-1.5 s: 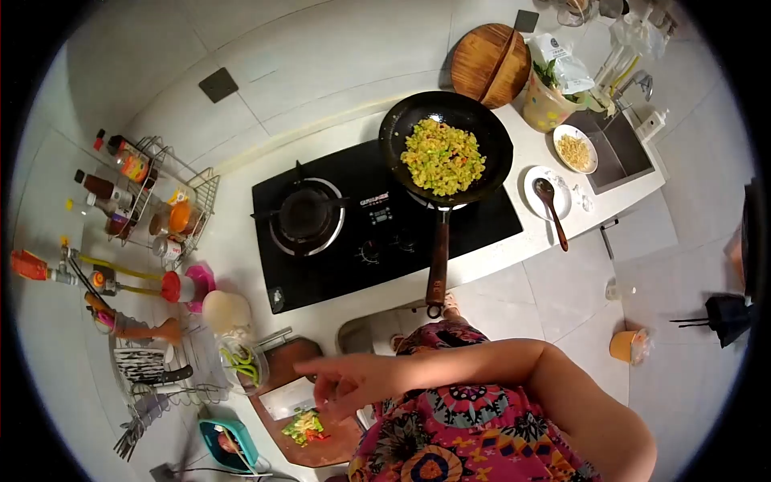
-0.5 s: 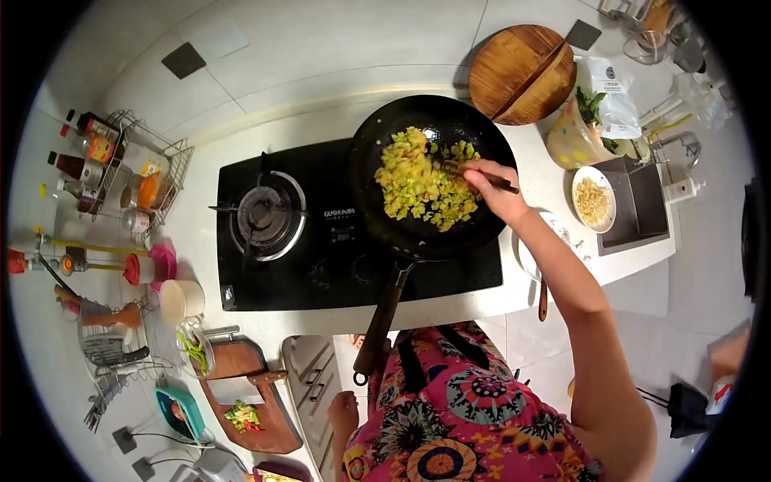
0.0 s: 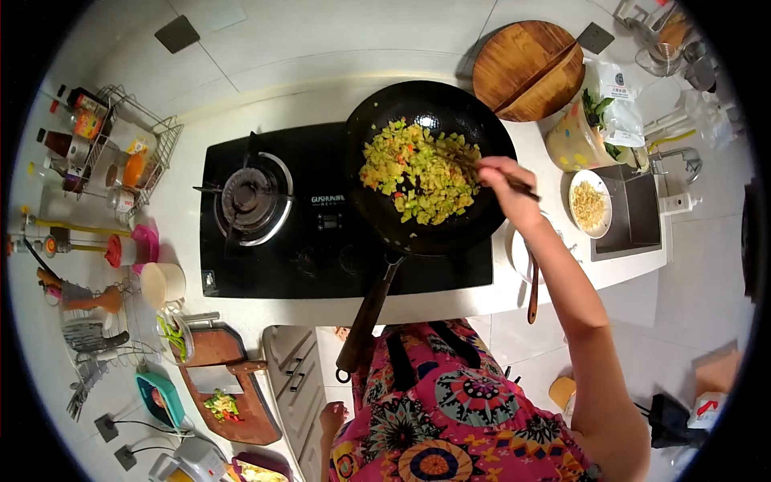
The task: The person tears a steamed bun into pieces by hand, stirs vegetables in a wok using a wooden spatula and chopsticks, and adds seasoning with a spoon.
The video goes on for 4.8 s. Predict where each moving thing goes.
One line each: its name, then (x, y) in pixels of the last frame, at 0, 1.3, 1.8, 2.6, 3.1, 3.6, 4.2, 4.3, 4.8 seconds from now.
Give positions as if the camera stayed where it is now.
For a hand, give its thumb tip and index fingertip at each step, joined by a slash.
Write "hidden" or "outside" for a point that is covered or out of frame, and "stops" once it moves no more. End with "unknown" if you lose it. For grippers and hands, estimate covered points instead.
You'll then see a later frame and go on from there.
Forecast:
dark wooden chopsticks: (494, 176) (478, 198) (480, 228) (237, 451) (176, 318) (169, 343) hidden hidden hidden
left hand: (343, 405)/(343, 404) (346, 409)/(347, 408) (348, 406)/(348, 404) (350, 446)/(357, 445) (351, 454)/(356, 451) (348, 464)/(354, 459) (462, 443)/(467, 440) (453, 459)/(458, 455) outside
right hand: (484, 173)/(483, 168) (488, 183)/(483, 187) (512, 177)/(505, 197) (113, 415)/(133, 434) (166, 353)/(163, 348) (176, 380)/(167, 382) outside outside outside

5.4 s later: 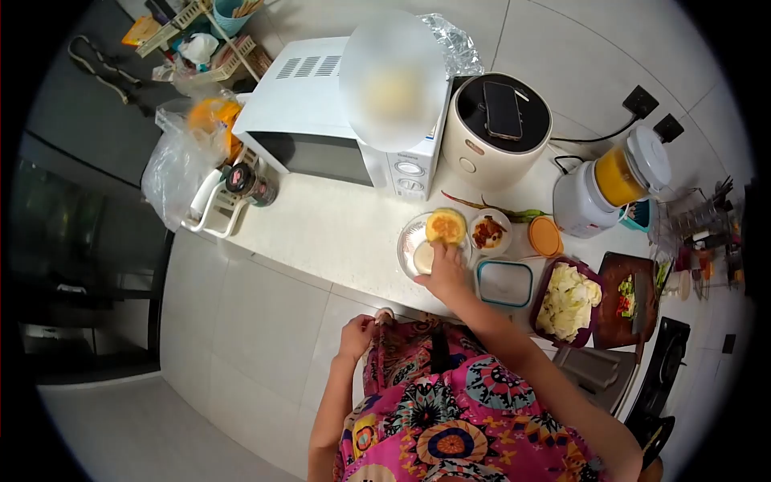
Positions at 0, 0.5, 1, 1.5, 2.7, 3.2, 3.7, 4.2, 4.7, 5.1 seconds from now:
white steamed bun: (429, 257) (444, 261) (445, 263) (445, 263) hidden hidden hidden hidden hidden hidden
left hand: (372, 322)/(372, 321) (340, 284)/(340, 281) (359, 258)/(360, 257) (441, 368)/(441, 364) (598, 391)/(594, 389) (560, 389)/(557, 388) (589, 406)/(585, 405) (586, 407)/(583, 406) (586, 400)/(583, 400) (561, 389)/(558, 392)
right hand: (423, 275)/(436, 244) (432, 270)/(445, 244) (436, 296)/(439, 292) (465, 415)/(467, 412) outside (641, 472)/(640, 473) (638, 455)/(637, 455) (639, 454)/(638, 455) (641, 454)/(641, 453) (667, 466)/(667, 463)

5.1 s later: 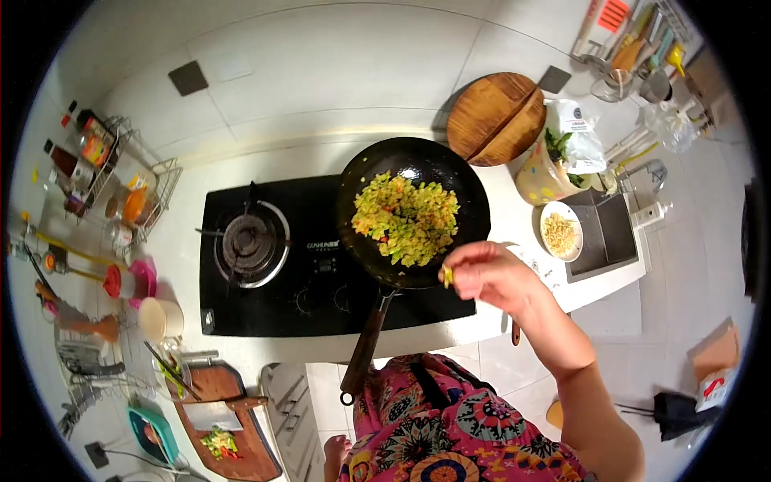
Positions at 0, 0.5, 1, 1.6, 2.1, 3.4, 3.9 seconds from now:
wooden spoon-shaped spatula: (517, 316) (517, 316) (519, 295) (453, 213) (502, 214) (451, 256) (426, 204)
left hand: (346, 439)/(351, 438) (320, 408)/(323, 409) (378, 352)/(361, 338) (377, 353)/(357, 336) (376, 348)/(359, 334) stops
right hand: (457, 275)/(446, 268) (578, 391)/(565, 391) (519, 315)/(515, 320) (478, 238)/(474, 230) (508, 219)/(515, 225) (479, 272)/(471, 257) (447, 217)/(446, 210)

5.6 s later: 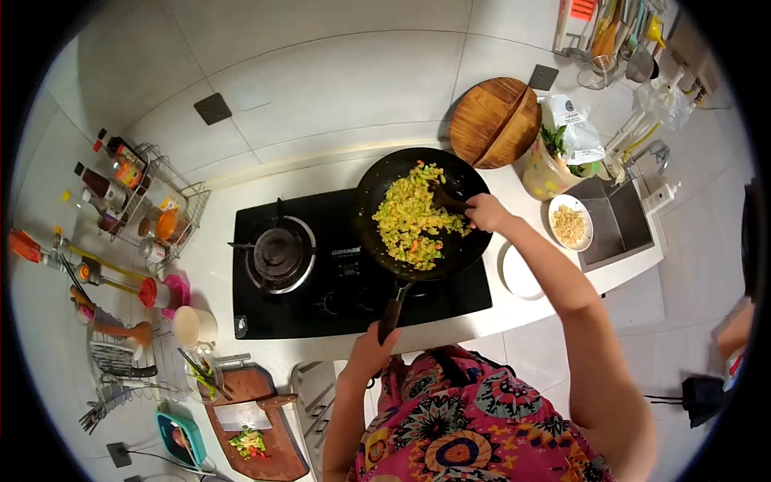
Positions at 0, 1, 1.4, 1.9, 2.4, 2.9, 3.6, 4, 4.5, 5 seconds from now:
wooden spoon-shaped spatula: (460, 206) (469, 250) (476, 257) (532, 279) (511, 293) stops
cream seasoning container with hinged lid: (194, 328) (194, 328) (194, 328) (194, 328) (195, 328) (187, 321) (309, 331) (315, 334) (319, 335) (327, 326)
small white seasoning spoon: hidden hidden hidden hidden hidden hidden (331, 317) (324, 314) (332, 316) (345, 309)
left hand: (398, 332)/(383, 324) (401, 339)/(390, 329) (402, 338)/(394, 331) (271, 371)/(272, 369) (205, 342)/(198, 343) (204, 340)/(208, 343) (302, 376)/(306, 372) (321, 393)/(313, 377) (323, 391)/(311, 377) (328, 383)/(320, 370)
right hand: (470, 213)/(474, 211) (491, 274)/(484, 262) (495, 286)/(492, 268) (543, 302)/(535, 305) (531, 346)/(533, 339) (450, 365)/(447, 357) (329, 339)/(322, 318) (342, 333)/(343, 319) (360, 338)/(354, 328) (370, 309)/(370, 310)

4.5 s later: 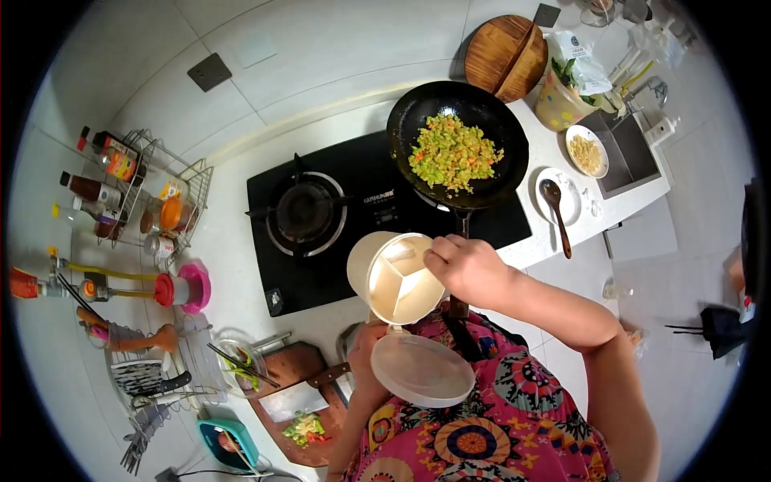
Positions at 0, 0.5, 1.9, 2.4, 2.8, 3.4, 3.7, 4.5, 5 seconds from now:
wooden spoon-shaped spatula: (558, 214) (558, 214) (558, 214) (558, 214) (558, 214) (561, 211) (543, 177) (519, 140) (474, 126)
cream seasoning container with hinged lid: (400, 277) (402, 267) (372, 279) (345, 284) (225, 308) stops
small white seasoning spoon: (410, 253) (421, 243) (497, 115) (353, 274) hidden hidden hidden hidden hidden
left hand: (406, 345)/(391, 331) (407, 335)/(396, 322) (377, 340)/(370, 331) (353, 343)/(348, 331) (230, 337)/(240, 328) (393, 292)/(397, 285) (464, 279)/(451, 272) (437, 271)/(420, 242) (438, 272)/(421, 244)
right hand: (445, 272)/(439, 260) (449, 238)/(449, 239) (517, 115)/(520, 121) (374, 264)/(369, 254) (568, 218)/(571, 206) (564, 226)/(564, 230) (569, 211)/(561, 192) (531, 150)/(537, 152) (488, 146)/(484, 139)

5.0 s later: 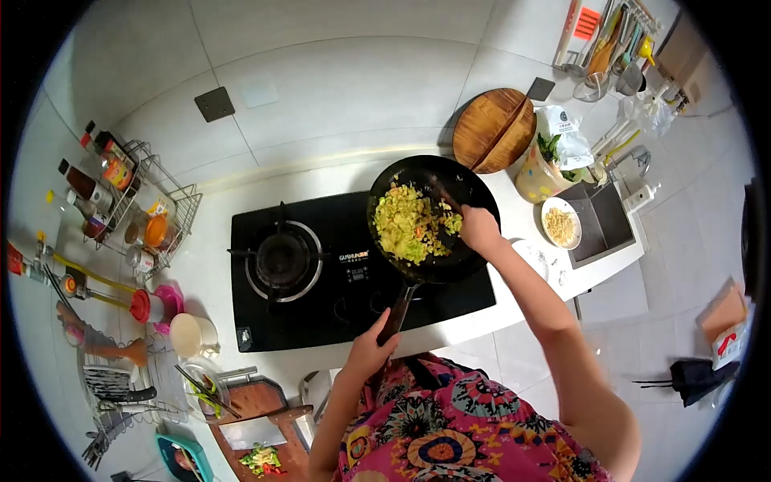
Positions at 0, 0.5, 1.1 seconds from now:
wooden spoon-shaped spatula: (452, 202) (468, 270) (486, 260)
right hand: (462, 223)/(459, 216) (492, 274)/(486, 265) (512, 267)/(496, 253)

